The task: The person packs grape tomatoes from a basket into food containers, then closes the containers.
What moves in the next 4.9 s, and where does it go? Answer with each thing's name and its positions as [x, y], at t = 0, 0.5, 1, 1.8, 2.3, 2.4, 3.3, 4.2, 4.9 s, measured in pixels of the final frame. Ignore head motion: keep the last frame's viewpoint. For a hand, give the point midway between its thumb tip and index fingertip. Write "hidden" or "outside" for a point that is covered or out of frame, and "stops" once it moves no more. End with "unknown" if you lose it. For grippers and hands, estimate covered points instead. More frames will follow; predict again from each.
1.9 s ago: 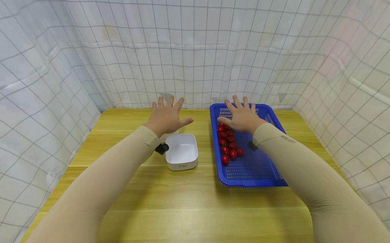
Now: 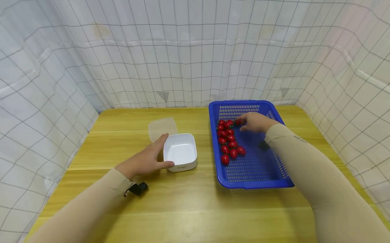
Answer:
red grape tomato: [238, 122] [238, 122] [240, 123] [239, 115] [217, 111] [210, 113] [173, 127] [171, 129] [178, 161]
right hand: [231, 125] [233, 125] [231, 128] [231, 117] [207, 114] [201, 115] [165, 133] [163, 134] [167, 126]

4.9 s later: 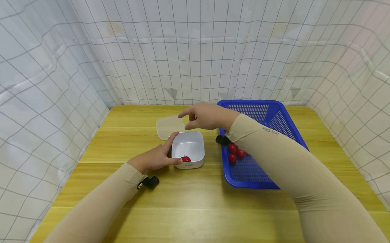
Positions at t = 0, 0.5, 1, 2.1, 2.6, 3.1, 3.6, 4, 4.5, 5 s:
right hand: [177, 123] [231, 106] [252, 123] [253, 132] [254, 132] [251, 130] [254, 134] [255, 137] [257, 139] [256, 140]

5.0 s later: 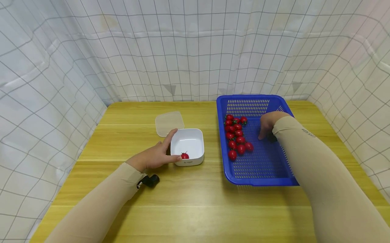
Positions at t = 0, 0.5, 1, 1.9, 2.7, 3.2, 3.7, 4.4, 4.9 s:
right hand: [257, 136] [256, 137] [256, 138] [257, 139] [257, 140] [255, 138] [243, 134] [238, 121] [236, 120]

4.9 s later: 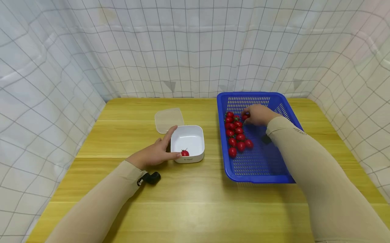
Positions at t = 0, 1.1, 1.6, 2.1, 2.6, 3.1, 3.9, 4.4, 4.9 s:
red grape tomato: [245, 116] [191, 136] stops
right hand: [236, 118] [173, 126] [229, 123] [242, 140] [239, 143] [240, 143] [244, 144] stops

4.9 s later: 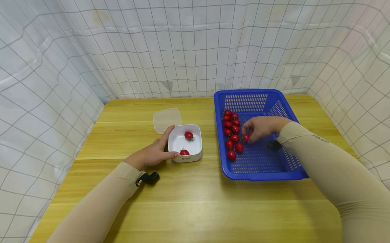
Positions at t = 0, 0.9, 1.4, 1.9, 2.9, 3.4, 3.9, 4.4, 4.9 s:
red grape tomato: [246, 138] [246, 138] [245, 137] [245, 138] [244, 137] [245, 138] [246, 135] [242, 125] [218, 124]
right hand: [242, 141] [241, 141] [241, 141] [241, 141] [241, 141] [241, 141] [242, 139] [236, 128] [212, 128]

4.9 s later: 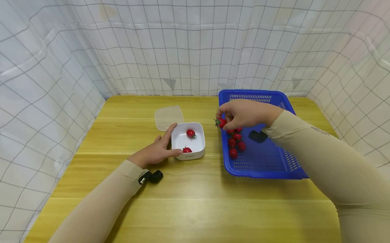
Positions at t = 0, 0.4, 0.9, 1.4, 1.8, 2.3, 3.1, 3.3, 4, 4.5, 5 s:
red grape tomato: [222, 123] [207, 128] [205, 132] [202, 135] [203, 134] [202, 132] [201, 131] [201, 131] [199, 136] [194, 148] [194, 148]
right hand: [216, 126] [202, 131] [198, 135] [197, 138] [196, 138] [195, 136] [195, 134] [195, 135] [194, 135] [195, 130] [225, 112]

